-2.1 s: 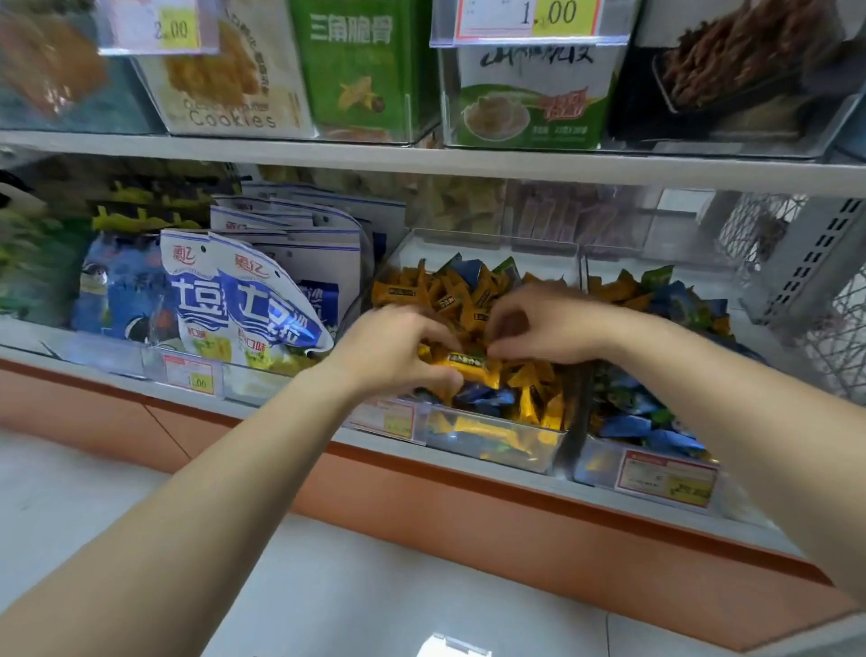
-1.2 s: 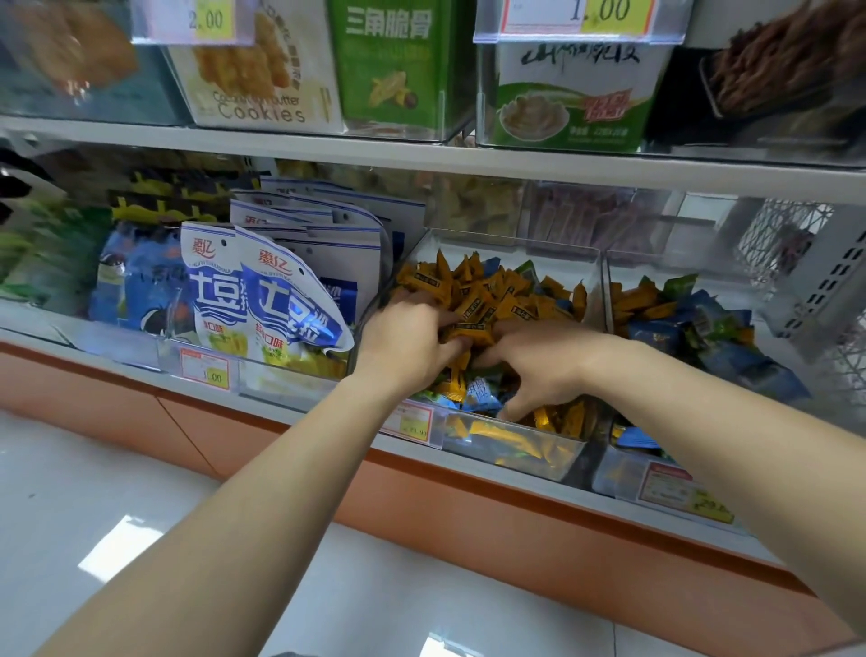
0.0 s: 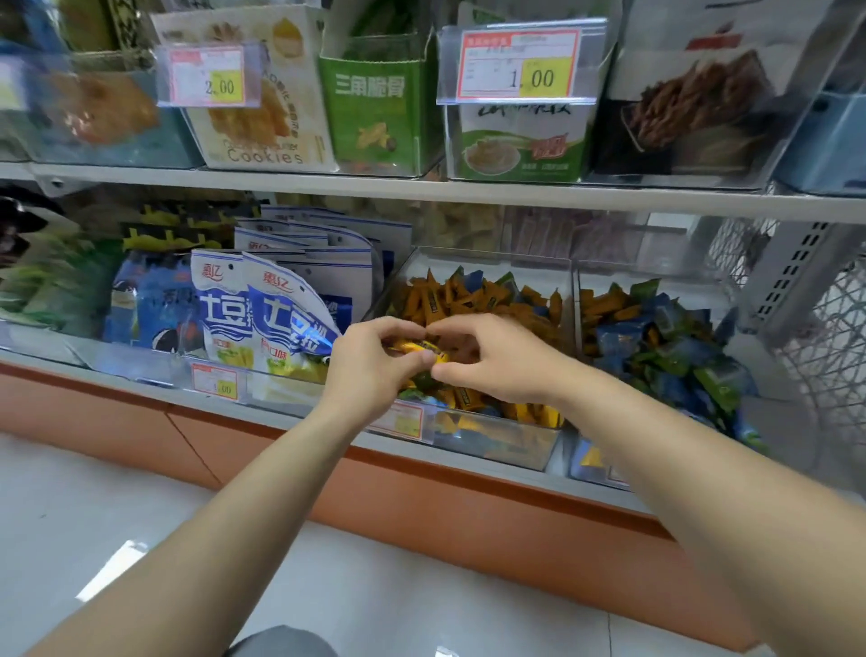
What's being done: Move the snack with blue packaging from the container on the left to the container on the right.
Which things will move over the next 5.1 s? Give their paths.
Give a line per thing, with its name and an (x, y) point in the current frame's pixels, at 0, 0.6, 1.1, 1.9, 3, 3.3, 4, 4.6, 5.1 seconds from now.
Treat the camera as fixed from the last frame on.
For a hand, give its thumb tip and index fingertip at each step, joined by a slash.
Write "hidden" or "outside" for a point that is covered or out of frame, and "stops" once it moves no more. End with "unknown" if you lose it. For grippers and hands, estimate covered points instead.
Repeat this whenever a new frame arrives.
blue snack packet: hidden (409, 380) (402, 358) (628, 340) hidden hidden hidden hidden hidden
blue and green snack packet: hidden (424, 367) (442, 321) hidden hidden hidden hidden hidden hidden
blue snack packet: hidden hidden hidden (495, 408) (630, 347) hidden hidden hidden hidden
blue snack packet: hidden hidden hidden hidden hidden hidden (451, 425) (457, 429) (463, 396)
left hand: (428, 352)/(424, 331) (394, 371)/(397, 372) (382, 345)/(387, 345) (490, 402)/(499, 392) (483, 435)/(486, 414) (482, 460)/(477, 420) (432, 440)/(432, 403) (433, 437)/(435, 398) (442, 432)/(440, 394)
right hand: (431, 365)/(424, 327) (420, 372)/(398, 354) (439, 334)/(428, 310) (602, 339)/(604, 313) (622, 345)/(616, 321) (485, 396)/(468, 386) (443, 446)/(464, 433) (448, 460)/(449, 435) (434, 406)/(450, 400)

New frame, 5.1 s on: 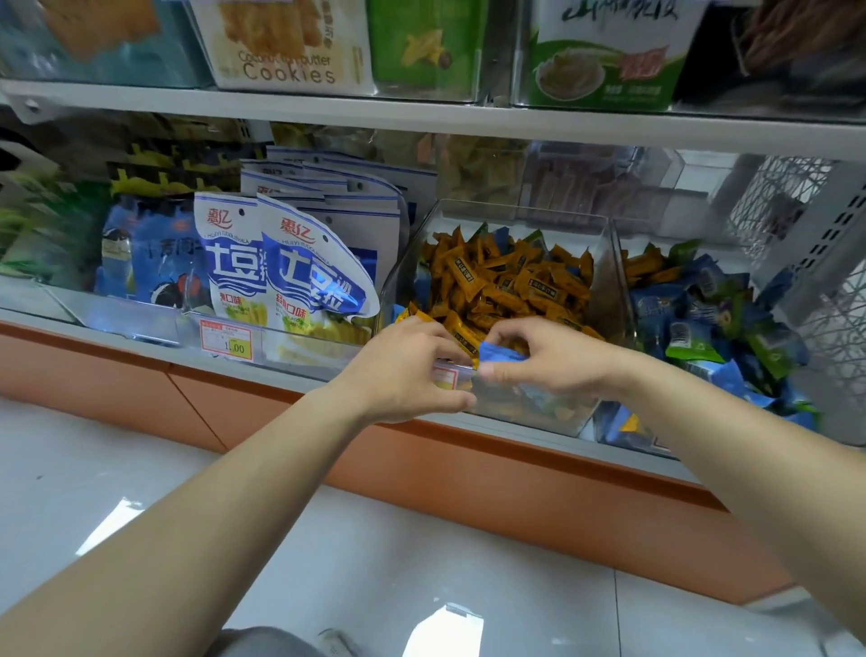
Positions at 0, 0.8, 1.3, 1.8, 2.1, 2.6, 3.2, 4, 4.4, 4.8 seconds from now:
blue snack packet: (501, 358) (491, 291) (551, 267) (732, 282) hidden hidden hidden hidden hidden hidden
blue snack packet: hidden (402, 319) (402, 319) (402, 319) (401, 324) (399, 332) (399, 285) (533, 295) (691, 279) hidden
left hand: (477, 396)/(470, 356) (521, 319)/(486, 264) (570, 287)/(526, 247) (656, 290)/(637, 274) (499, 317)/(493, 309) (398, 337)/(375, 323) (409, 294)/(401, 255) (526, 296)/(512, 266) (573, 262)/(565, 251) (520, 311)/(507, 303)
right hand: (471, 368)/(485, 362) (499, 287)/(478, 280) (562, 279)/(546, 244) (712, 300)/(727, 249) (616, 290)/(612, 262) (400, 318)/(395, 295) (407, 244)/(402, 259) (557, 269)/(530, 263) (706, 273)/(693, 245) (538, 271)/(527, 259)

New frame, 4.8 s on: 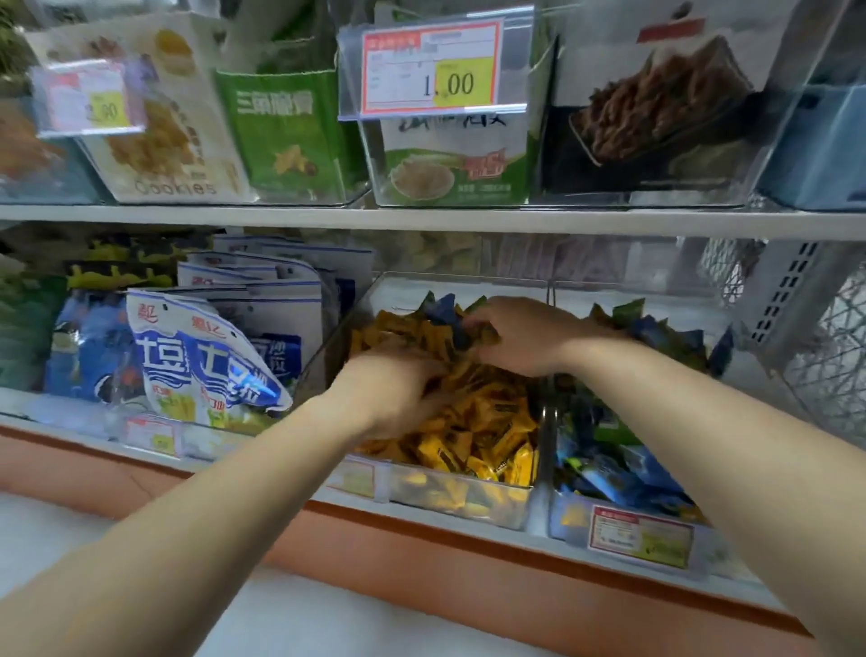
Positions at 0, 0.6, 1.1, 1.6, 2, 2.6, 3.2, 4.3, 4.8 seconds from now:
blue snack packet: (441, 312) (446, 310) (445, 300) (480, 315) (625, 313) hidden hidden hidden hidden
blue snack packet: hidden (501, 337) (501, 337) (501, 337) (501, 337) (492, 335) (516, 316) hidden hidden
blue and green snack packet: hidden hidden hidden hidden hidden hidden hidden (547, 316) (575, 348)
left hand: (449, 390)/(442, 379) (463, 338)/(435, 291) (459, 317)/(447, 292) (479, 328)/(474, 300) (484, 305)/(499, 295) (499, 346)/(483, 314) (506, 302)/(498, 308) (519, 315)/(529, 310) (484, 340)/(466, 328)
right hand: (461, 348)/(456, 333) (472, 368)/(471, 359) (476, 359)/(473, 366) (477, 333)/(488, 275) (602, 319)/(593, 282) (537, 334)/(533, 324) (495, 339)/(493, 292) (519, 314)/(510, 283) (563, 342)/(560, 326)

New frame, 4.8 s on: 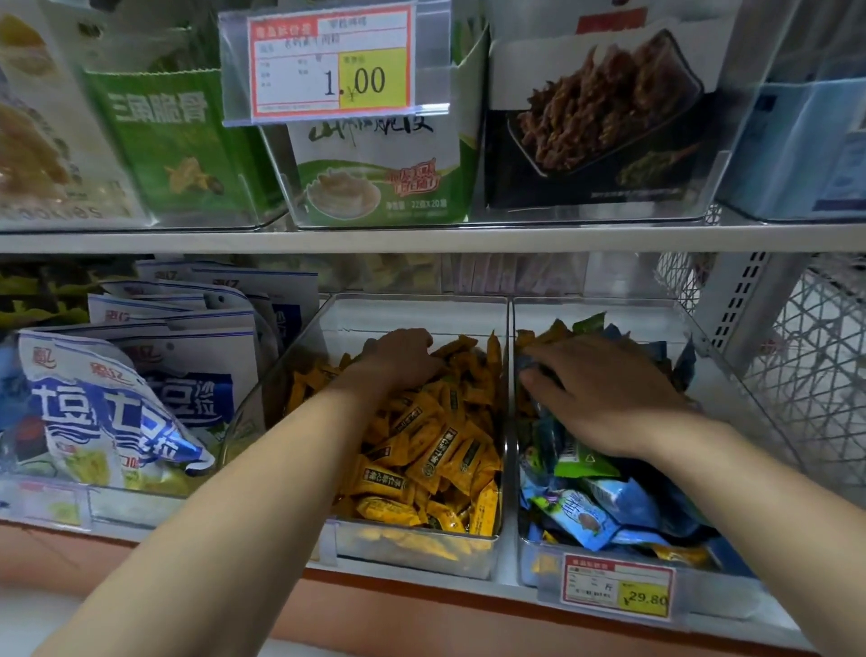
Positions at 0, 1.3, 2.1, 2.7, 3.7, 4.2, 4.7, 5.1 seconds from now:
blue and green snack packet: hidden (470, 357) (504, 365) (585, 353) hidden hidden hidden hidden
blue and green snack packet: hidden hidden hidden hidden hidden (422, 374) (423, 363) (500, 399)
left hand: (446, 363)/(427, 349) (483, 373)/(472, 351) (523, 394)/(515, 347) (393, 353)/(387, 328) (424, 391)/(421, 377) (444, 389)/(446, 367) (410, 355)/(412, 351) (493, 406)/(466, 366)
right hand: (525, 367)/(522, 346) (529, 390)/(525, 351) (487, 359)/(481, 360) (578, 364)/(583, 335) (579, 341)/(565, 316) (529, 358)/(531, 329) (502, 365)/(496, 347) (499, 391)/(476, 362)

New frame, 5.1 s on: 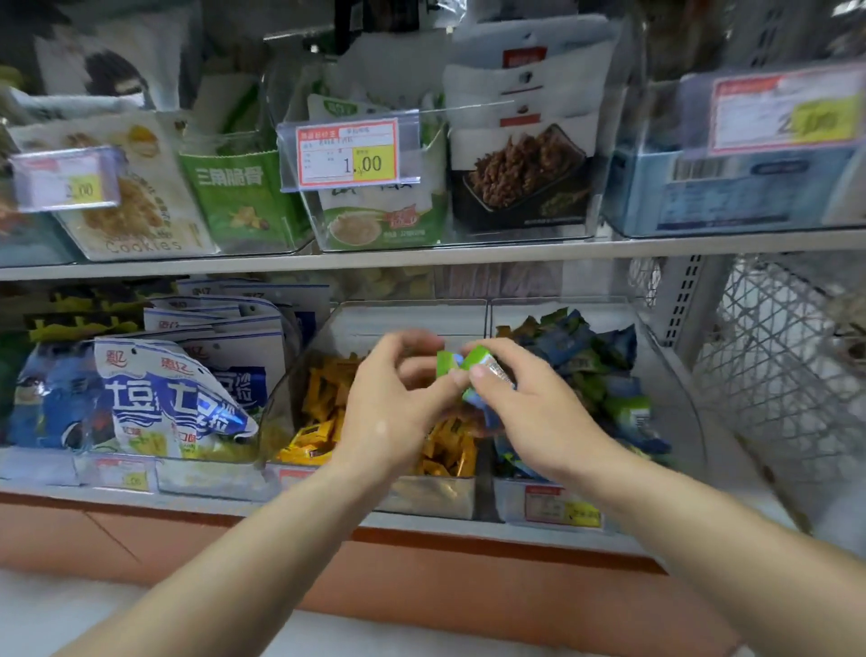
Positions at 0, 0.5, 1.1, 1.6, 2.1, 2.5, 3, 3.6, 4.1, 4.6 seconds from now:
blue and green snack packet: (470, 367) (581, 357) hidden hidden hidden hidden hidden hidden hidden hidden
blue and green snack packet: hidden hidden hidden (420, 411) (428, 401) (474, 343) (531, 365) hidden hidden hidden
blue and green snack packet: hidden hidden hidden hidden hidden hidden (448, 388) (455, 407) (538, 349) (523, 364)
left hand: (465, 372)/(445, 345) (471, 419)/(465, 372) (407, 378)/(397, 359) (405, 384)/(403, 375) (441, 414)/(445, 395) (455, 343)/(463, 330) (428, 410)/(438, 401) (470, 410)/(464, 414) (455, 359)/(460, 359) (435, 357)/(435, 358)
right hand: (467, 360)/(453, 343) (578, 362)/(588, 332) (463, 389)/(465, 355) (466, 388)/(466, 355) (466, 390)/(466, 358) (473, 345)/(475, 320) (531, 377)/(521, 347) (475, 405)/(464, 380) (519, 348)/(518, 328) (507, 374)/(509, 332)

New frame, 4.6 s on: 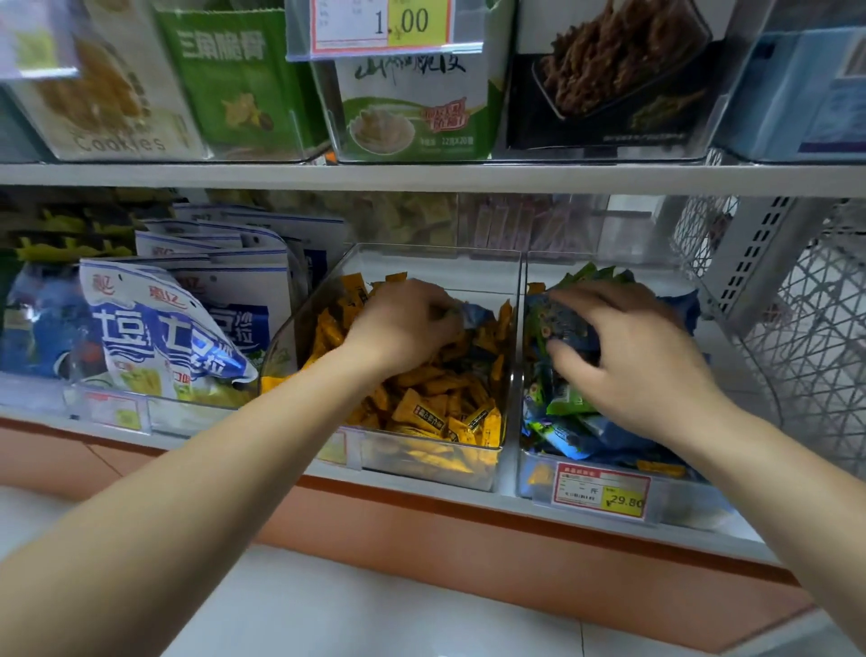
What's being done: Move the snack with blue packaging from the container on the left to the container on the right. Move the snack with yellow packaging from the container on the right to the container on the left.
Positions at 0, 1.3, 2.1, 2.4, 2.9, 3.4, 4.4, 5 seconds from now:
blue snack packet: (474, 318) (479, 353) (478, 356) (476, 320) (622, 322) (609, 331) hidden hidden
left hand: (460, 311)/(459, 311) (481, 377)/(475, 327) (479, 337)/(478, 336) (467, 284)/(468, 278) (513, 306)/(521, 305) (449, 390)/(456, 371) (321, 371)/(323, 334) (320, 404)/(270, 334)
right hand: (547, 336)/(552, 287) (568, 365)/(558, 352) (563, 368)/(558, 357) (542, 336)/(545, 280) (598, 330)/(608, 296) (612, 343)/(629, 293) (416, 363)/(409, 345) (409, 406)/(402, 383)

